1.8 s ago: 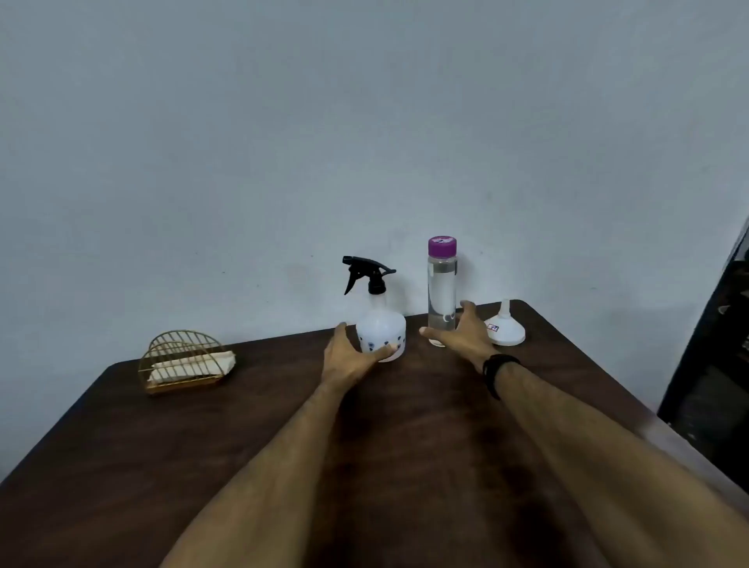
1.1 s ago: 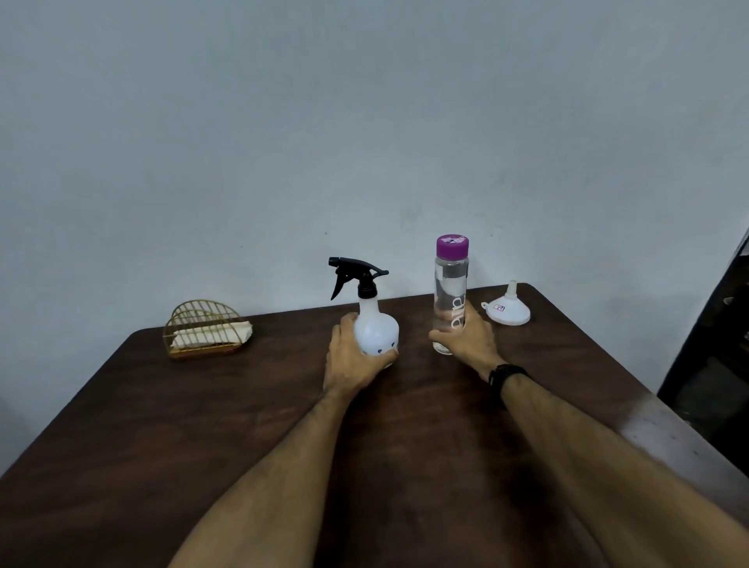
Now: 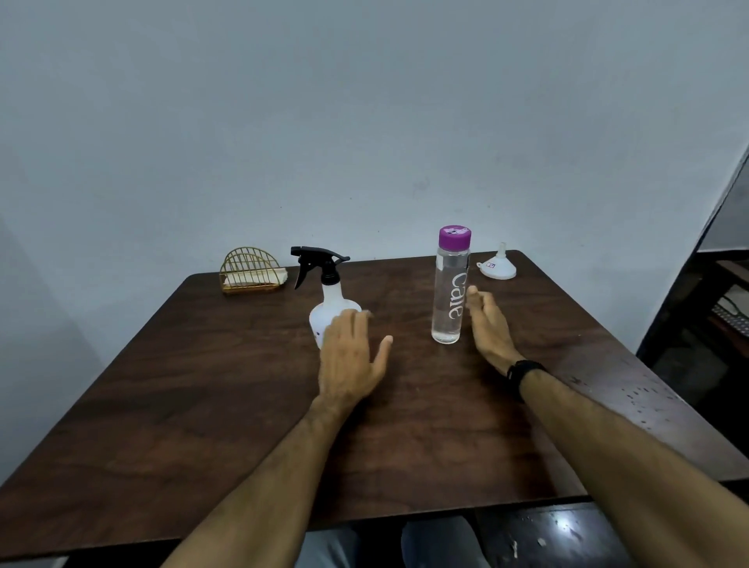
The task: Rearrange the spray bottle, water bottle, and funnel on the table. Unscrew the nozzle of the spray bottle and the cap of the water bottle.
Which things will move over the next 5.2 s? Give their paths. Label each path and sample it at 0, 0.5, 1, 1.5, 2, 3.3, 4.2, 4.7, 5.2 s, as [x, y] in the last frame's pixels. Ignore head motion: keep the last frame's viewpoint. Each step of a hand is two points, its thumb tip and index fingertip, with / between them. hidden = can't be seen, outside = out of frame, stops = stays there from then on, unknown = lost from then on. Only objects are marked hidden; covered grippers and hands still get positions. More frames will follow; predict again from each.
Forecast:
white spray bottle body: [331, 316] [331, 316] [331, 316] [331, 316] [331, 316] [346, 322] [342, 321] [338, 317] [335, 314]
black spray nozzle with tube: [320, 261] [320, 261] [320, 261] [320, 261] [320, 261] [328, 266] [338, 268] [315, 206] [253, 191]
white plastic funnel: [497, 266] [497, 266] [495, 268] [503, 320] [513, 333] stops
left hand: [388, 338]/[368, 319] [426, 327]/[413, 306] [425, 328]/[413, 307] [426, 329]/[410, 311] [411, 337]/[405, 318] [357, 271]/[331, 279] [347, 287]/[334, 282] [326, 224]/[323, 221] [259, 214]/[257, 223]
right hand: [469, 288]/[465, 300] [478, 298]/[507, 284] [478, 281]/[489, 265] [491, 341]/[496, 314] [455, 363]/[461, 335] [321, 328]/[345, 296] stops

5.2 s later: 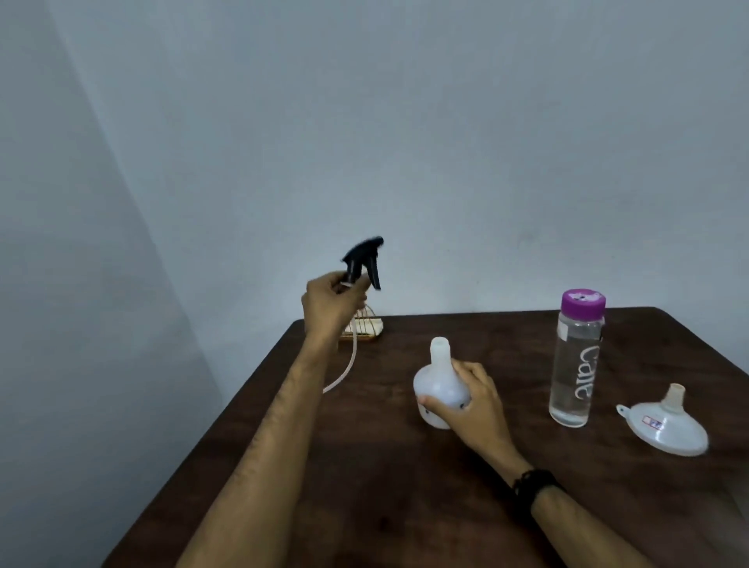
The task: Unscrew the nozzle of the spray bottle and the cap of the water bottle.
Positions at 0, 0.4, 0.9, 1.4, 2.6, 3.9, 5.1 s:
white spray bottle body: [440, 386] [443, 394] [448, 399] [465, 410] stops
black spray nozzle with tube: [363, 258] [366, 396] [378, 408] [388, 421] stops
clear water bottle: [576, 370] [576, 370] [576, 370] [576, 370] [557, 378] [562, 382] [560, 376]
purple bottle cap: [583, 303] [583, 303] [583, 303] [583, 303] [567, 316] [575, 320] [406, 405]
left hand: [366, 277]/[363, 285] [373, 401]/[355, 405] [379, 406]/[354, 417] [488, 306]/[470, 294] [607, 327]/[543, 288] [570, 346]/[572, 292] [433, 398]/[405, 389]
right hand: [422, 398]/[445, 362] [424, 403]/[451, 367] [432, 395]/[457, 364] [559, 351]/[630, 336] [528, 363]/[564, 330] [527, 365]/[562, 338] [528, 368]/[563, 339]

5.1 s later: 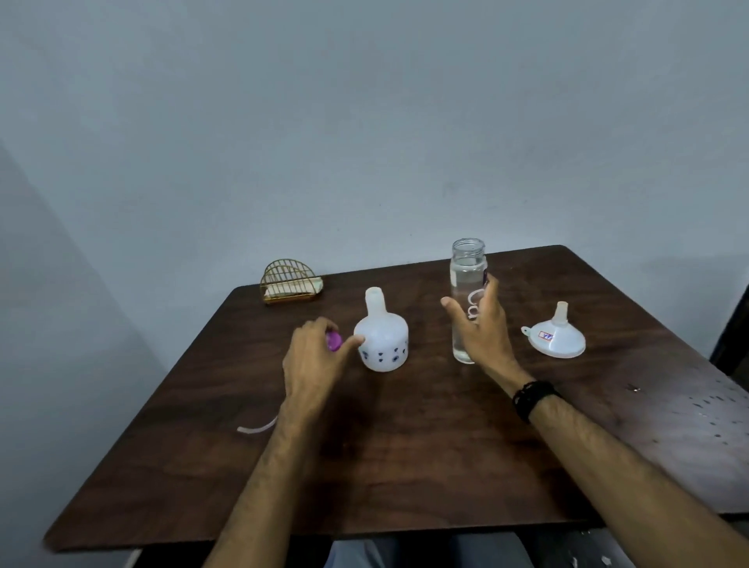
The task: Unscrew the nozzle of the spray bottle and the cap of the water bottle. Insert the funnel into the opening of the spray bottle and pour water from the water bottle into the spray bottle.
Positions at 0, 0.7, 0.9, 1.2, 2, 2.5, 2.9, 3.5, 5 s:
white spray bottle body: [382, 336] [382, 336] [382, 336] [382, 336] [382, 336] [382, 336] [382, 336] [377, 334] [395, 344]
purple bottle cap: [334, 341] [324, 376] [321, 386] stops
white plastic funnel: [556, 335] [556, 335] [556, 335] [549, 339] [427, 330] [372, 297] [352, 243] [362, 253] [374, 274]
left hand: [364, 336]/[339, 332] [364, 357]/[337, 344] [383, 343]/[351, 324] [393, 336]/[356, 317] [403, 317]/[398, 315] [391, 319]/[367, 286] [374, 264]/[337, 235] [379, 279]/[346, 247] [387, 295]/[387, 293]
right hand: [445, 299]/[475, 272] [467, 294]/[495, 268] [516, 285]/[533, 270] [544, 326]/[543, 310] [446, 336]/[451, 334] [392, 312]/[394, 301] [385, 318]/[398, 286] [380, 331]/[387, 306] [440, 290]/[489, 257]

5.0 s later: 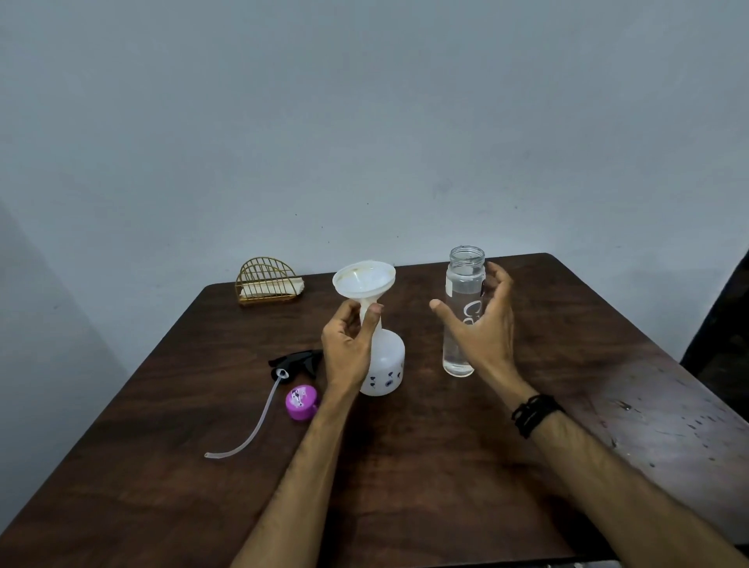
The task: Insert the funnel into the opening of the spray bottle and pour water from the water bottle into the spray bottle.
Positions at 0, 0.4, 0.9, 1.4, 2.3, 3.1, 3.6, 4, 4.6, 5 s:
clear water bottle: [463, 312] [451, 300] [452, 268] [460, 263] [465, 259] [468, 255] [469, 250] [469, 248] [470, 245] [471, 241]
right hand: [433, 301]/[485, 267] [425, 294]/[447, 259] [434, 280]/[424, 241] [440, 276]/[420, 235] [452, 272]/[423, 232] [457, 269]/[424, 232] [461, 265]/[425, 228] [464, 263]/[426, 229] [465, 256]/[427, 226] [463, 255]/[426, 225]

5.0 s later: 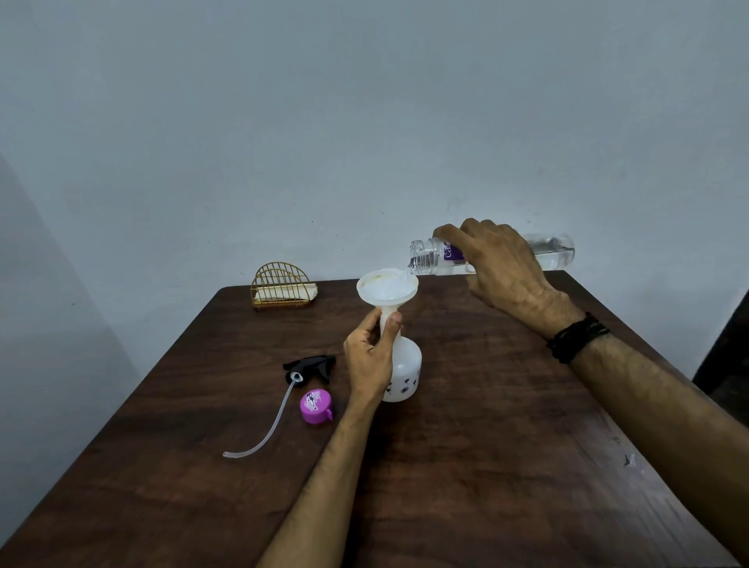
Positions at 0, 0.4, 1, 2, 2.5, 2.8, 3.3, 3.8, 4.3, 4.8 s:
clear water bottle: [491, 254] [492, 252] [492, 250] [493, 247] [493, 244] [492, 242] [492, 236] [490, 229] [488, 214] [484, 227]
right hand: [480, 267]/[445, 236] [479, 266]/[444, 237] [480, 261]/[445, 234] [484, 258]/[445, 235] [483, 255]/[445, 232] [481, 252]/[443, 232] [478, 245]/[442, 228] [477, 236]/[440, 226] [475, 216]/[435, 219] [470, 232]/[434, 228]

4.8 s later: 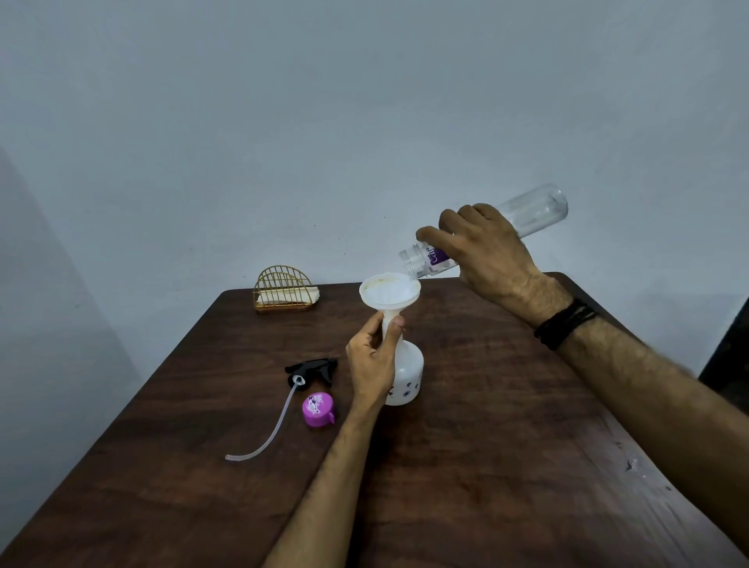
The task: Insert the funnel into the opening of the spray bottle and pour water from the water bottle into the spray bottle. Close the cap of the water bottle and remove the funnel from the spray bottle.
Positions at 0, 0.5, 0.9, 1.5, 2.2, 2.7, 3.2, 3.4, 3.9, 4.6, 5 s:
clear water bottle: [486, 232] [472, 287] [479, 332] [433, 359] [383, 363] [369, 364] stops
purple bottle cap: [318, 410] [318, 410] [318, 410] [318, 376] [317, 328] [362, 299] [364, 304] stops
white plastic funnel: [390, 294] [390, 293] [410, 284] stops
left hand: [399, 317]/[403, 318] [399, 315]/[404, 321] [417, 308]/[420, 319] [372, 375]/[350, 346] [330, 310]/[328, 312] [388, 297]/[380, 274] [384, 311]/[353, 288] [369, 305]/[354, 291] [382, 308]/[366, 297] [342, 301]/[350, 298] [371, 303]/[362, 298]
right hand: [472, 237]/[436, 233] [454, 304]/[450, 265] [451, 332]/[463, 292] [408, 369]/[416, 332] [351, 372]/[367, 328] [335, 362]/[355, 313] [341, 365]/[356, 317] [343, 368]/[356, 328] [343, 372]/[358, 332] stops

